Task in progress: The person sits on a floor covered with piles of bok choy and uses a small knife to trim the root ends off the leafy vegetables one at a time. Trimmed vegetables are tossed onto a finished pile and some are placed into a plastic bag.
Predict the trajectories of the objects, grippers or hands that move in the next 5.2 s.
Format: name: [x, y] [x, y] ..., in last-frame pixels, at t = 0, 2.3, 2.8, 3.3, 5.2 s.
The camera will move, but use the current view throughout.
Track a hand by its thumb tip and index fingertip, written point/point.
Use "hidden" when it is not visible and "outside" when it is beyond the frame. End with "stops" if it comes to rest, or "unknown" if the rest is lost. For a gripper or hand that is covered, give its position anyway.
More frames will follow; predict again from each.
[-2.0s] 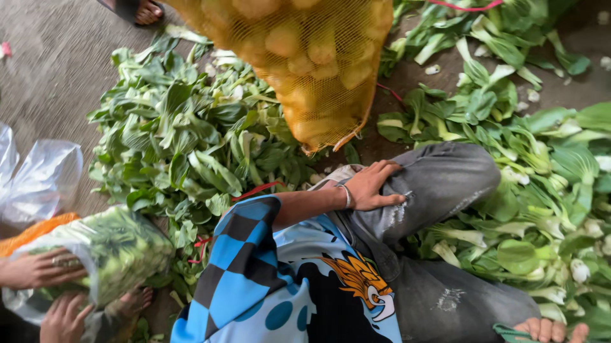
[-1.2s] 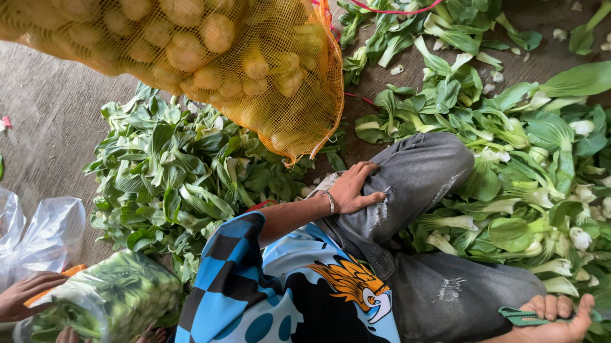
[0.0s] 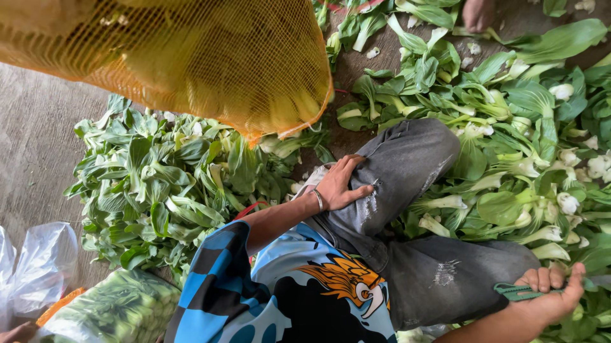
small green-handled knife: [554, 288] [532, 310] [539, 299] [546, 288] [546, 277]
orange mesh sack: [200, 52] [200, 52] outside [334, 3] [350, 60]
left hand: [370, 190]/[363, 159] [288, 65]/[278, 43] outside [451, 62]/[444, 62] outside
right hand: [582, 275]/[578, 269] [582, 299]/[578, 294] [585, 268]/[585, 264] [560, 279]/[569, 270] [560, 263]/[568, 259]

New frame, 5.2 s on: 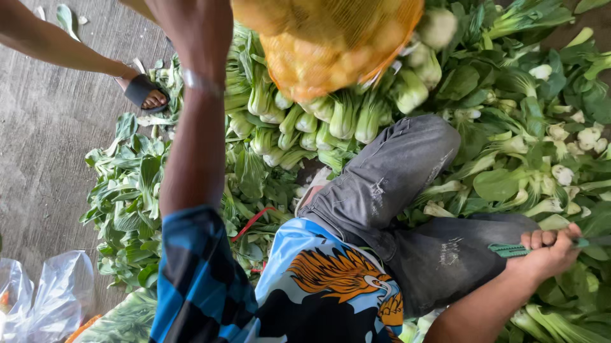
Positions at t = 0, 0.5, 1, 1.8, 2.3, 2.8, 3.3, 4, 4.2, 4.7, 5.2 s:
small green-handled knife: [554, 246] [557, 249] [560, 255] [566, 262] [566, 272] [565, 268] [564, 267] [472, 291] [457, 268] [434, 256] [510, 265]
orange mesh sack: [329, 38] hidden hidden hidden [210, 61] [210, 61] [210, 61] hidden hidden hidden hidden
bok choy head: hidden hidden hidden [448, 78] [448, 78] [448, 78] [411, 46] [469, 232] [457, 225] [441, 229] [425, 254]
right hand: [565, 229]/[572, 225] [568, 234]/[574, 230] [562, 243]/[571, 238] [569, 251]/[576, 247] [570, 261]/[579, 257] [572, 257]/[579, 253] [575, 257]/[576, 249] [477, 301]/[483, 298] [454, 274]/[463, 276] [430, 266]/[454, 269] [498, 268]/[502, 280]

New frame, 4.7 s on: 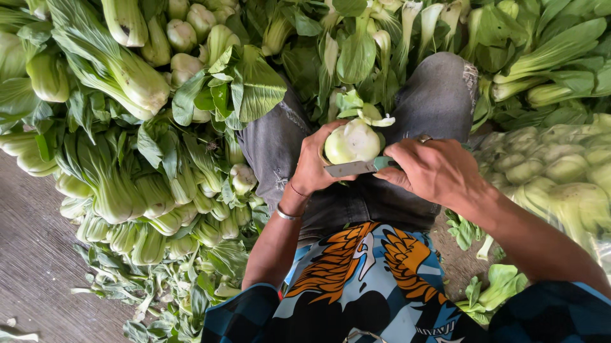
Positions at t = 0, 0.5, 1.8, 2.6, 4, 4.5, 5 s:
small green-handled knife: [374, 165] [428, 92] [441, 82] [394, 136] hidden hidden [426, 70]
bok choy head: [352, 143] [366, 174] [299, 136] [366, 138] hidden hidden hidden
bok choy head: [237, 65] [237, 65] [237, 65] [237, 65] [383, 124] [354, 132] [358, 136]
left hand: [361, 175]/[348, 123] [364, 192]/[359, 141] [256, 105]/[300, 83] [339, 97]/[360, 86] [334, 207]/[349, 173] [361, 149]/[355, 99] [376, 163]/[359, 108]
right hand: [380, 176]/[396, 155] [423, 107]/[439, 107] [441, 80]/[426, 92] [383, 153]/[374, 121] [401, 108]/[387, 89] [362, 143]/[380, 103] [407, 78]/[407, 79]

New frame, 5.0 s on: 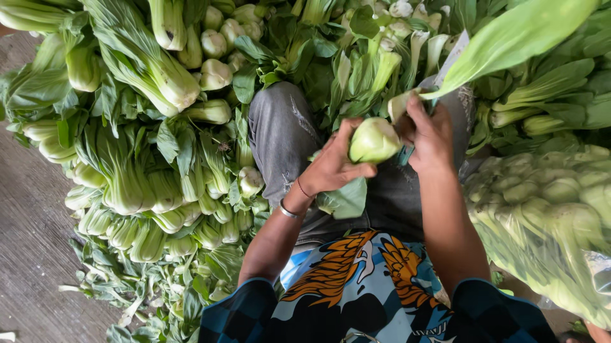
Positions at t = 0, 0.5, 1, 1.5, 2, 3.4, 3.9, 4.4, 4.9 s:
small green-handled knife: [432, 95] [425, 107] [422, 119] [469, 116] [370, 154] hidden [483, 137] [357, 159] [361, 169]
bok choy head: [368, 148] [355, 140] [330, 136] [310, 135] [346, 137] [420, 116] hidden hidden hidden
bok choy head: [250, 180] [250, 180] [250, 180] [250, 180] [250, 180] [250, 180] [252, 175] [245, 163] [333, 141]
left hand: [381, 176]/[369, 124] [369, 170]/[362, 120] [294, 111]/[326, 100] [291, 127]/[316, 105] [358, 165]/[343, 116] [320, 115]/[321, 108] [269, 191]/[243, 166] [279, 171]/[231, 148] [349, 166]/[323, 112]
right hand: [414, 101]/[413, 102] [401, 149]/[396, 131] [411, 124]/[431, 120] [459, 122]/[482, 114] [381, 168]/[400, 146] [475, 124]/[457, 120] [503, 105]/[498, 99] [355, 167]/[359, 147] [361, 179]/[382, 159]

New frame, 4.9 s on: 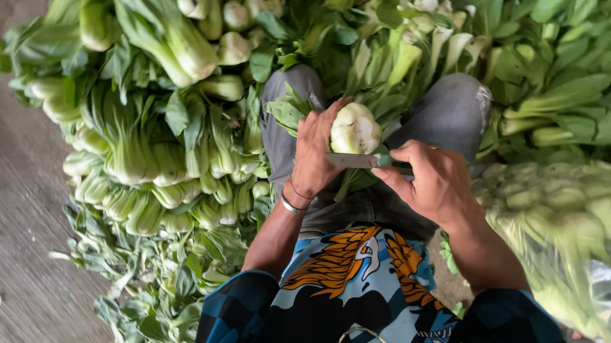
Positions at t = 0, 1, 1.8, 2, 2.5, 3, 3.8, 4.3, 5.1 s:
small green-handled knife: [377, 161] [451, 112] [544, 174] [507, 146] [468, 129] [399, 141] [398, 148] [398, 140] [531, 107]
bok choy head: [352, 130] [371, 119] hidden hidden hidden hidden hidden hidden hidden
bok choy head: [234, 49] [234, 49] [234, 49] [234, 49] [237, 33] [354, 109] [364, 146] [373, 154] hidden
bok choy head: [174, 40] [174, 40] [174, 40] [174, 40] [174, 40] [174, 40] [174, 40] [174, 40] [183, 27]
left hand: [362, 157]/[344, 99] [381, 150]/[361, 96] [361, 123]/[345, 86] [302, 86]/[290, 60] [248, 42]/[218, 5] [373, 133]/[346, 80] [375, 170]/[363, 124] [379, 144]/[362, 112] [230, 40]/[228, 8]
right hand: [376, 171]/[400, 153] [440, 121]/[445, 114] [579, 143]/[569, 142] [511, 126]/[505, 121] [449, 125]/[446, 112] [402, 148]/[416, 135] [405, 151]/[427, 138] [378, 174]/[383, 140] [528, 95]/[513, 87]

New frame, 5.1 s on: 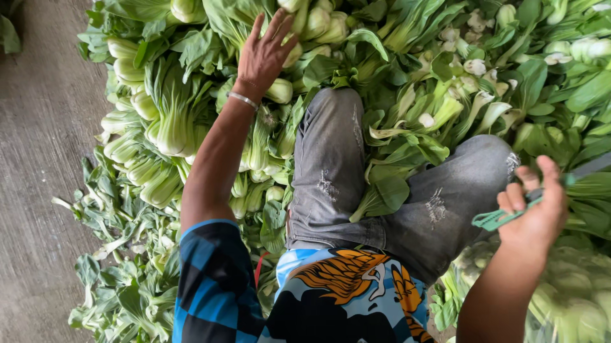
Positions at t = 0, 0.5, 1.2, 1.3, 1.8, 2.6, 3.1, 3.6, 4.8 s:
small green-handled knife: [554, 186] [420, 189] [405, 201] [417, 192] [496, 160] [462, 179] [468, 188] [574, 268] [426, 182]
bok choy head: [263, 33] [395, 135] [405, 170] [404, 176] [403, 174] [446, 170] [442, 173] hidden hidden
bok choy head: hidden [269, 43] [269, 43] [269, 43] [269, 43] [269, 43] [269, 43] [269, 43] [403, 156]
left hand: [290, 54]/[299, 27] [387, 175]/[376, 108] [385, 199]/[391, 153] [383, 204]/[391, 157] [393, 214]/[396, 163] [401, 181]/[409, 147] [427, 203]/[421, 147] [326, 107]/[333, 83] [400, 181]/[405, 137]
right hand: [553, 174]/[541, 163] [423, 197]/[441, 184] [408, 210]/[428, 199] [413, 204]/[433, 195] [484, 165]/[497, 164] [410, 187]/[443, 159] [440, 193]/[462, 161] outside/[606, 222] [425, 189]/[439, 174]

